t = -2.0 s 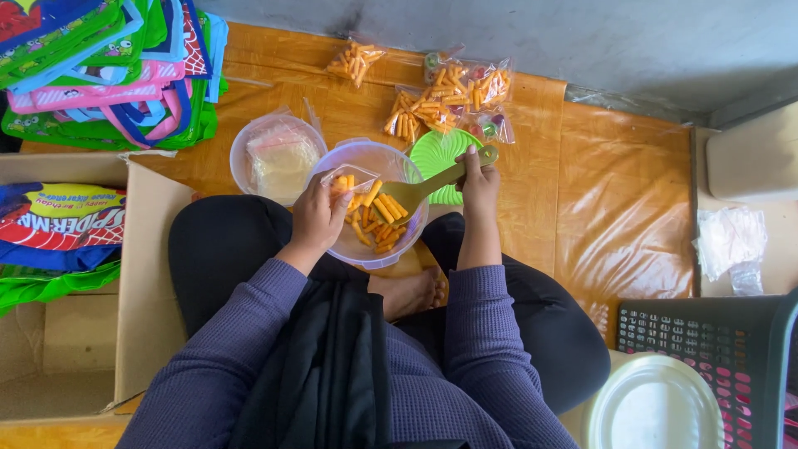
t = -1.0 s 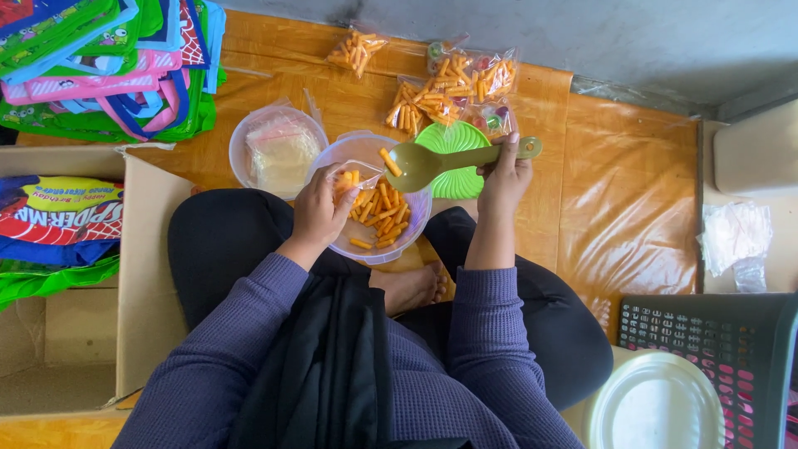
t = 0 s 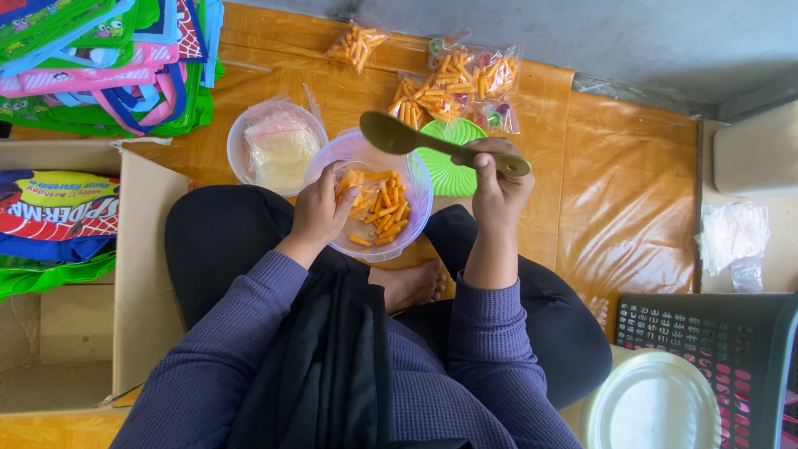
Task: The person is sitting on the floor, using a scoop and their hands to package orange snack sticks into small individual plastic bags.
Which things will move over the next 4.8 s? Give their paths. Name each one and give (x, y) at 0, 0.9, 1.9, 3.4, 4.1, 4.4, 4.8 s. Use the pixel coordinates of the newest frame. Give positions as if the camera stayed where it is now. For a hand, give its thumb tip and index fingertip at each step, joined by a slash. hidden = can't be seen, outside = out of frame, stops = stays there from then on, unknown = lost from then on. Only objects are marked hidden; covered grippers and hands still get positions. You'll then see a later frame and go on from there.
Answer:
olive green scoop: (441, 146) (382, 205) (436, 185) (421, 163) (399, 181) (396, 209) (396, 209)
right hand: (479, 153)/(468, 146) (374, 208)/(375, 206) (481, 142)/(465, 158) (451, 168)/(441, 160) (407, 179)/(407, 171) (384, 196)/(383, 161) (364, 190)/(364, 168)

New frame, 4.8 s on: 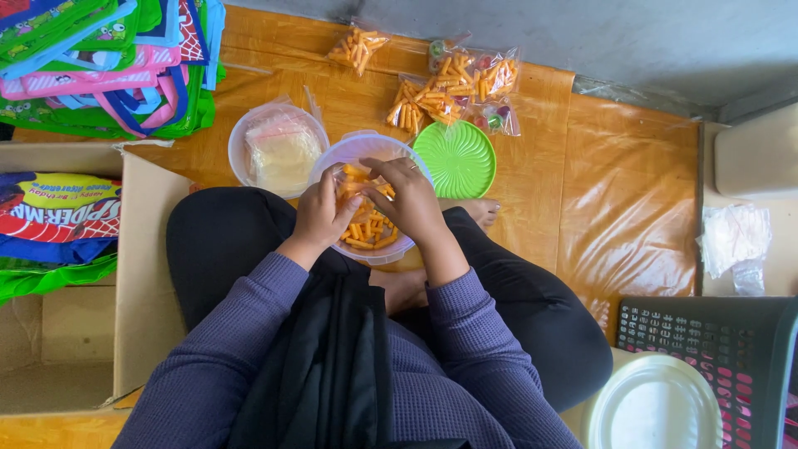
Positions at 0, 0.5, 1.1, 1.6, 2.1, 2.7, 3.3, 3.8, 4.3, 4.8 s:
small clear zip bag of snack sticks: (354, 186) (357, 191) (360, 202) (360, 201) (356, 198) (358, 211) stops
left hand: (359, 196)/(343, 167) (360, 195)/(350, 169) (363, 195)/(352, 170) (371, 202)/(364, 188) (371, 202)/(361, 173) (376, 214)/(369, 192) (358, 200)/(355, 187) (352, 191)/(351, 187) (358, 198)/(357, 192) (347, 192)/(352, 187)
right hand: (363, 192)/(364, 170) (370, 189)/(364, 172) (375, 189)/(373, 185) (385, 194)/(380, 183) (380, 183)/(382, 176) (373, 200)/(374, 194) (384, 192)/(385, 189) (377, 195)/(378, 189) (362, 202)/(363, 195) (370, 197)/(375, 188)

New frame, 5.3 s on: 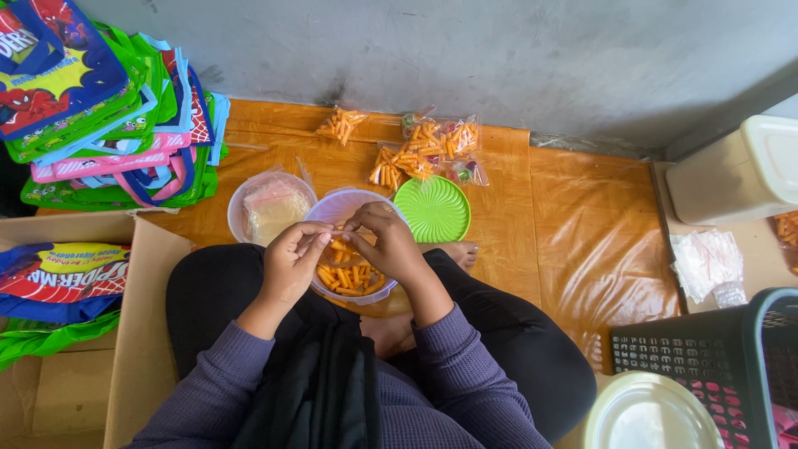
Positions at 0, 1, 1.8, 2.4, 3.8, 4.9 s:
small clear zip bag of snack sticks: (339, 249) (337, 249) (328, 336) (372, 124) (367, 107) (367, 107)
translucent purple snack tub: (353, 247) (353, 247) (353, 247) (353, 247) (340, 259) (370, 255)
left hand: (328, 234)/(331, 230) (318, 227)/(320, 227) (257, 225)/(262, 224) (274, 225)/(273, 223) (295, 261)/(294, 253) (300, 234)/(301, 223)
right hand: (344, 236)/(346, 232) (352, 229)/(360, 229) (328, 311)/(351, 315) (409, 204)/(417, 192) (364, 259)/(368, 238) (437, 267)/(438, 270)

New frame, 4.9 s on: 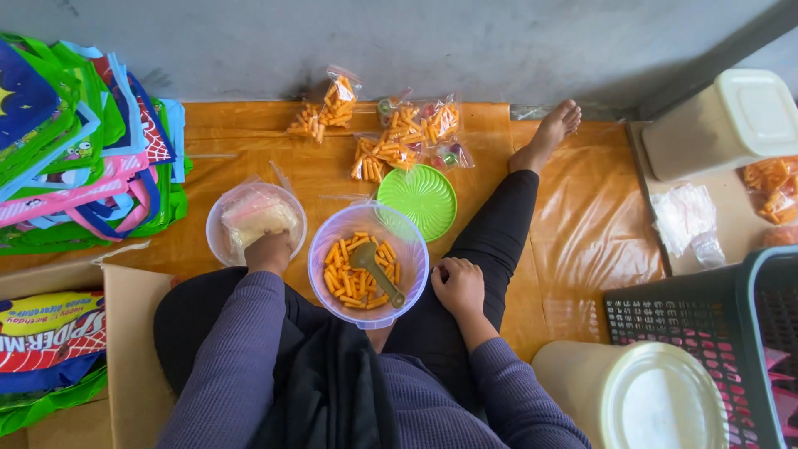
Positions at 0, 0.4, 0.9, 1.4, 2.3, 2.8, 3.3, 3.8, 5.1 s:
small clear zip bag: hidden hidden hidden (252, 212) (350, 266) (358, 267) (358, 271) (363, 275) (358, 303)
left hand: (285, 247)/(284, 234) (298, 239)/(294, 210) (288, 239)/(292, 232) (249, 207)/(245, 207) (344, 277)/(347, 266) (341, 260)/(345, 256) (337, 259)/(335, 256) (349, 265)/(347, 249) (328, 318)/(317, 293)
right hand: (436, 269)/(438, 271) (432, 268)/(434, 269) (432, 267)/(434, 270) (433, 269)/(436, 272) (362, 283)/(368, 229) (375, 282)/(362, 258) (378, 275)/(381, 264) (381, 270)/(390, 274) (393, 288)/(393, 276)

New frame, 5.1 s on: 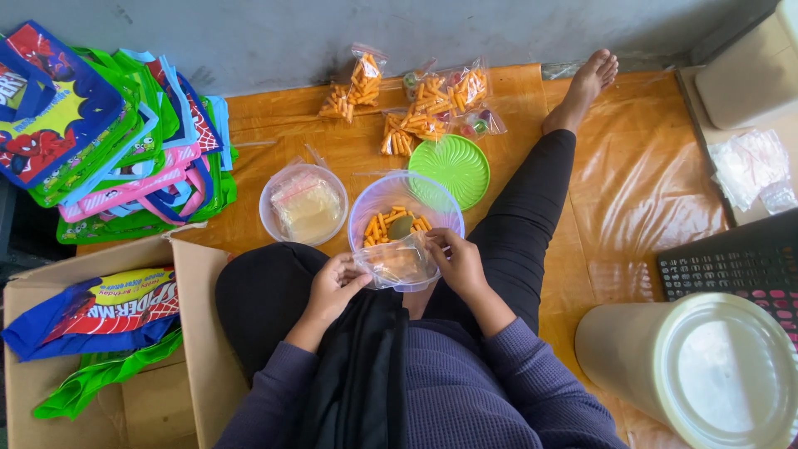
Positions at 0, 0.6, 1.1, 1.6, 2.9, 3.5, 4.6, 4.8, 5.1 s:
olive green scoop: (404, 234) (404, 234) (404, 234) (404, 234) (404, 234) (404, 234) (387, 206) (382, 204) (377, 242)
small clear zip bag: (397, 263) (391, 264) (408, 271) (391, 306) (293, 299) (290, 294) (309, 270) stops
round cream canister with lid: (692, 367) (692, 367) (692, 367) (692, 367) (666, 235) (581, 129) stops
left hand: (369, 279)/(357, 257) (359, 264)/(353, 272) (414, 306)/(393, 251) (401, 316)/(408, 280) (275, 274)/(292, 260) (270, 269)/(290, 258) (276, 232)/(325, 231) stops
right hand: (429, 245)/(428, 234) (428, 257)/(432, 236) (425, 270)/(437, 258) (389, 343)/(392, 326) (757, 296)/(752, 280) (596, 200)/(612, 189) (405, 211)/(402, 205) (393, 224)/(384, 219) (379, 246)/(380, 244)

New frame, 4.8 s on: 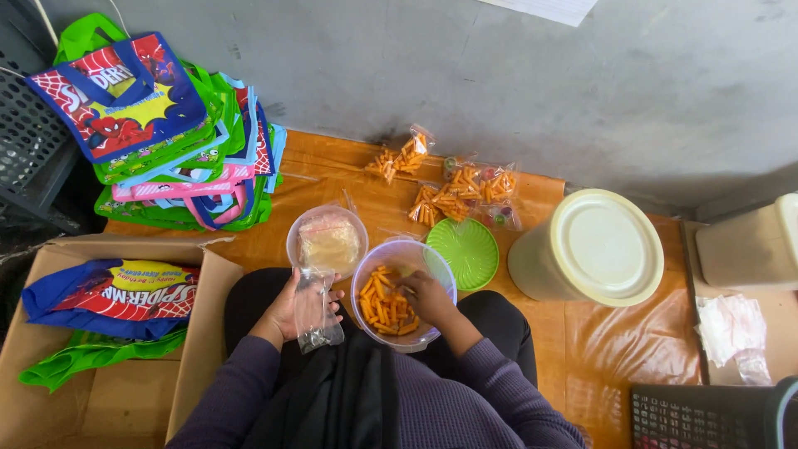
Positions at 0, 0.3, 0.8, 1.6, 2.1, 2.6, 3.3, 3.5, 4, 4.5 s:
olive green scoop: (404, 277) (389, 309) (457, 298) (482, 305) (461, 319) (386, 324) (392, 341) (400, 340) (435, 324) (416, 328)
small clear zip bag: (317, 309) (316, 312) (315, 313) (398, 292) (387, 298) (357, 311) (331, 320) (330, 320) (343, 324) (361, 295)
left hand: (295, 266)/(340, 276) (296, 268)/(339, 276) (297, 271)/(337, 276) (409, 304)/(399, 271) (397, 303)/(389, 276) (372, 315)/(358, 292) (348, 322)/(333, 297) (343, 319)/(328, 295) (361, 331)/(342, 296) (374, 298)/(365, 274)
right hand: (403, 290)/(396, 282) (385, 306)/(385, 304) (492, 298)/(482, 293) (523, 320)/(516, 313) (483, 336)/(479, 326) (389, 341)/(385, 334) (408, 340)/(402, 333) (431, 337)/(425, 333) (473, 332)/(465, 327) (441, 351)/(440, 345)

